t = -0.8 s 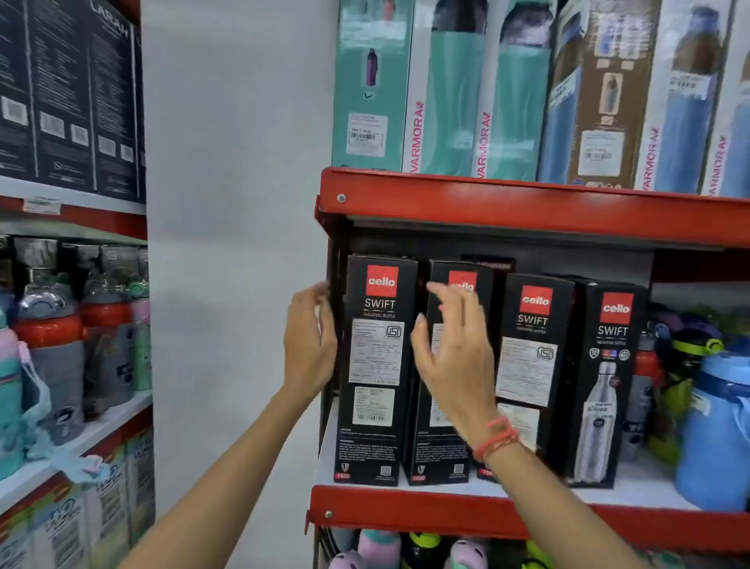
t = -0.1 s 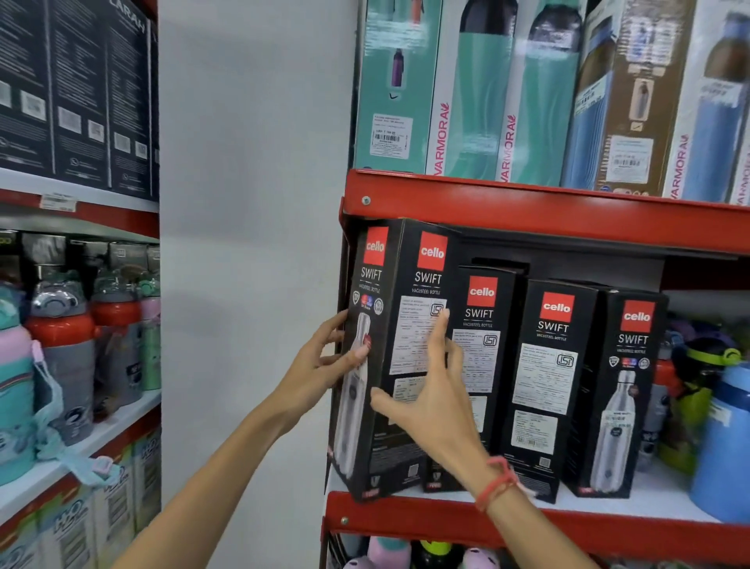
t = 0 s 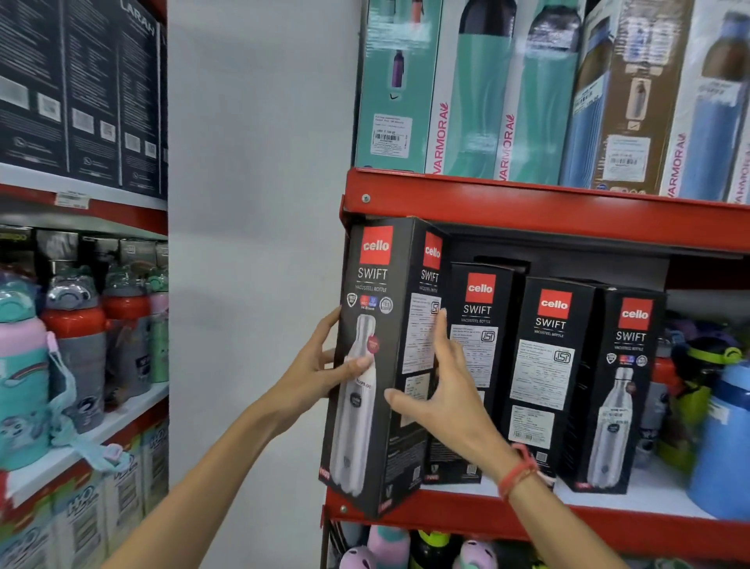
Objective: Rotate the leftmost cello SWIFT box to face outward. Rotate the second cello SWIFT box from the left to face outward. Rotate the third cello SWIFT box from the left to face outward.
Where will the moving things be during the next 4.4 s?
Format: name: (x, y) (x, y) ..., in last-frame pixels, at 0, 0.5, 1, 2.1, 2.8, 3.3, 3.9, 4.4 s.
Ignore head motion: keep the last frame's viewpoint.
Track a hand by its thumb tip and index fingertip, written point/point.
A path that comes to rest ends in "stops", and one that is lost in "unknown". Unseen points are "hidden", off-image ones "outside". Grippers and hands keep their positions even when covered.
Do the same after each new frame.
black cello SWIFT bottle box: (384, 366) (379, 352) (378, 364) stops
black cello SWIFT bottle box: (543, 382) (543, 382) (543, 382) (543, 382) (543, 382) (548, 384) (608, 393) (562, 366)
left hand: (371, 358)/(353, 303) (387, 358)/(356, 306) (387, 371)/(350, 325) (516, 388)/(447, 300) (471, 383)/(425, 317) (480, 393)/(432, 336) (626, 421)/(576, 332) (582, 390)/(530, 313)
right hand: (383, 394)/(446, 305) (386, 368)/(420, 295) (400, 358)/(421, 320) (510, 376)/(529, 285) (474, 371)/(498, 304) (500, 363)/(591, 329) (611, 370)/(655, 294) (573, 342)/(588, 292)

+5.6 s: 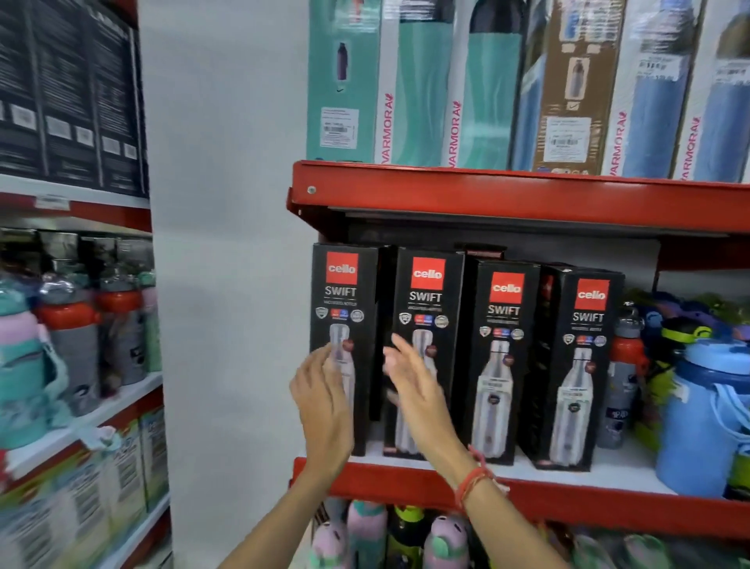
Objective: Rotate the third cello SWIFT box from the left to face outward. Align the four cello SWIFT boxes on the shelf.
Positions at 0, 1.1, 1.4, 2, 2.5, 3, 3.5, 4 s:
black cello SWIFT bottle box: (498, 363) (498, 363) (498, 363) (498, 363) (506, 363) (521, 373) stops
left hand: (329, 362)/(334, 345) (381, 404)/(389, 380) (384, 390)/(381, 369) (407, 413)/(417, 407) (500, 401)/(471, 381) (502, 421)/(485, 396) (596, 424)/(569, 393) (590, 418)/(559, 392)
right hand: (384, 359)/(386, 334) (446, 390)/(449, 371) (440, 392)/(449, 369) (475, 416)/(463, 386) (518, 402)/(529, 376) (551, 423)/(544, 392) (625, 406)/(604, 386) (634, 418)/(631, 381)

